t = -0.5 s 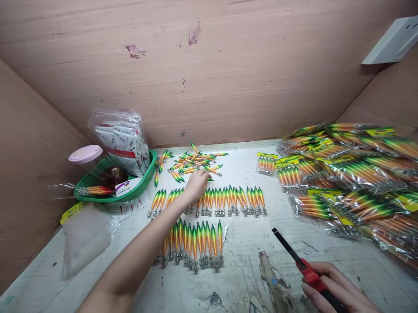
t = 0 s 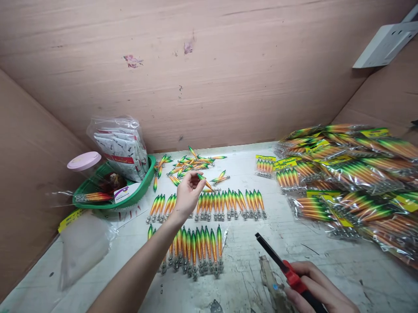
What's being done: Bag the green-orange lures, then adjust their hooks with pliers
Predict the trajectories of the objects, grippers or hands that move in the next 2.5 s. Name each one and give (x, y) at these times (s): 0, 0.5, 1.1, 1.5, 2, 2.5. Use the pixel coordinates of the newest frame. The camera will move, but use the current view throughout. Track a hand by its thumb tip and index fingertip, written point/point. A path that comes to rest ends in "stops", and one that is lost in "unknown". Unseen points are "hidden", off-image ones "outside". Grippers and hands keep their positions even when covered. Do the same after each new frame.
red-handled pliers: hidden (302, 270) (296, 254) (287, 253) (282, 251) (326, 270)
green-orange lure: (205, 183) (232, 225) (251, 268) (241, 256) (252, 267) (243, 252)
green-orange lure: hidden hidden (282, 259) (279, 276) (270, 271) (248, 256)
left hand: (205, 180)/(203, 176) (227, 226)/(220, 223) (250, 270)/(260, 283) (246, 262)/(256, 273) (271, 280)/(267, 271) (243, 244)/(251, 248)

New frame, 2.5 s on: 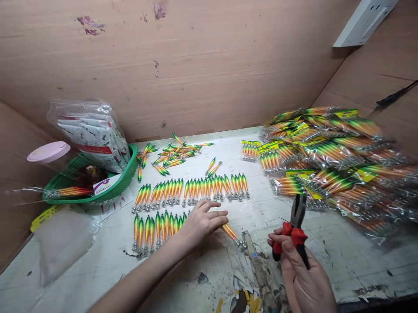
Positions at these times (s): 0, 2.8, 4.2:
red-handled pliers: (295, 234) (277, 244) hidden
green-orange lure: (210, 166) (233, 203) (231, 219)
green-orange lure: (214, 170) (214, 170) (234, 200)
left hand: (226, 222)/(233, 224) (237, 205)/(237, 180) (243, 180)/(228, 172)
right hand: (283, 238)/(278, 238) (272, 253)/(265, 258) unknown

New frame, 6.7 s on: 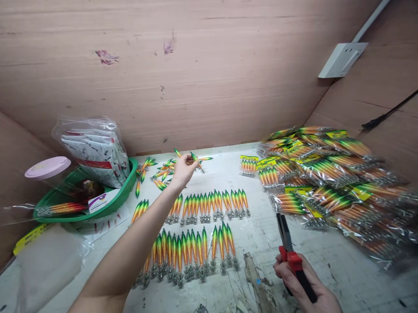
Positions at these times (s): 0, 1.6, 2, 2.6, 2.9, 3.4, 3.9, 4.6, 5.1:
red-handled pliers: (293, 259) hidden hidden hidden (290, 282) (299, 284) (295, 292) (295, 300) (309, 296)
green-orange lure: hidden (180, 180) (161, 163) (225, 215) (237, 221) (256, 242) (247, 249) (246, 253) (236, 227)
left hand: (198, 162)/(198, 160) (184, 181)/(183, 183) (167, 164)/(165, 158) (218, 221)/(220, 214) (238, 228)/(237, 220) (257, 246)/(262, 247) (247, 256)/(257, 245) (243, 262)/(255, 247) (239, 233)/(249, 234)

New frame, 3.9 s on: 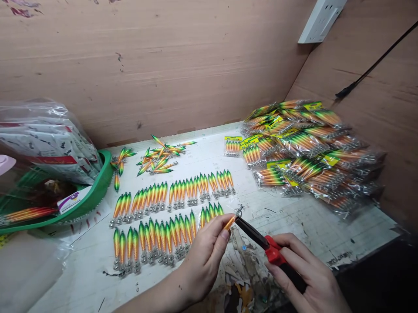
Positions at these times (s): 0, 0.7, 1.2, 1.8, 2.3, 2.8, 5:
red-handled pliers: (273, 252) (273, 258) (285, 252) (294, 238) (277, 240) (257, 242) hidden
green-orange lure: (229, 223) (229, 227) (220, 206) (209, 187) hidden hidden hidden
green-orange lure: hidden hidden hidden hidden (157, 156) (207, 186) hidden
left hand: (229, 230)/(239, 219) (226, 236)/(238, 220) (222, 210)/(232, 209) (207, 188)/(216, 189) (167, 159)/(166, 160) (204, 190)/(197, 188) (157, 147)/(156, 146)
right hand: (271, 263)/(270, 264) (272, 269)/(271, 276) (282, 260)/(281, 262) (288, 250)/(288, 243) unknown

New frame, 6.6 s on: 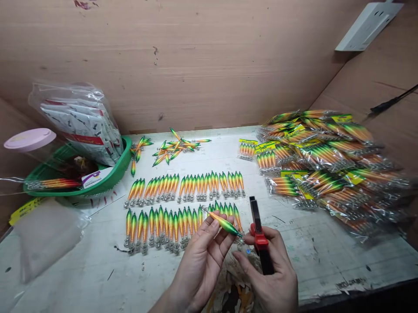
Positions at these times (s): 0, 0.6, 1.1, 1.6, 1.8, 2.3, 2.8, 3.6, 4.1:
red-handled pliers: (260, 239) (259, 243) (256, 231) (255, 228) (264, 224) (260, 221) (256, 223) (315, 237) (321, 243)
green-orange lure: (224, 223) (223, 223) (220, 217) (225, 224) (235, 238) (236, 241) (239, 243) (259, 215) (247, 219)
green-orange lure: (245, 251) (245, 252) (251, 260) (254, 254) (254, 248) (249, 244) (246, 243) (262, 217) (250, 219)
left hand: (219, 222)/(218, 215) (217, 219)/(215, 213) (215, 214)/(211, 213) (225, 218)/(220, 214) (237, 228)/(231, 221) (244, 239)/(233, 228) (251, 245)/(235, 234) (265, 222)/(269, 221) (254, 216)/(259, 209)
right hand: (240, 249)/(243, 240) (242, 252)/(243, 246) (251, 244)/(243, 240) (254, 239)/(252, 233) (255, 234)/(252, 232) (251, 233)/(250, 234) (250, 232)/(246, 231) (305, 239)/(298, 240) (315, 247)/(305, 247)

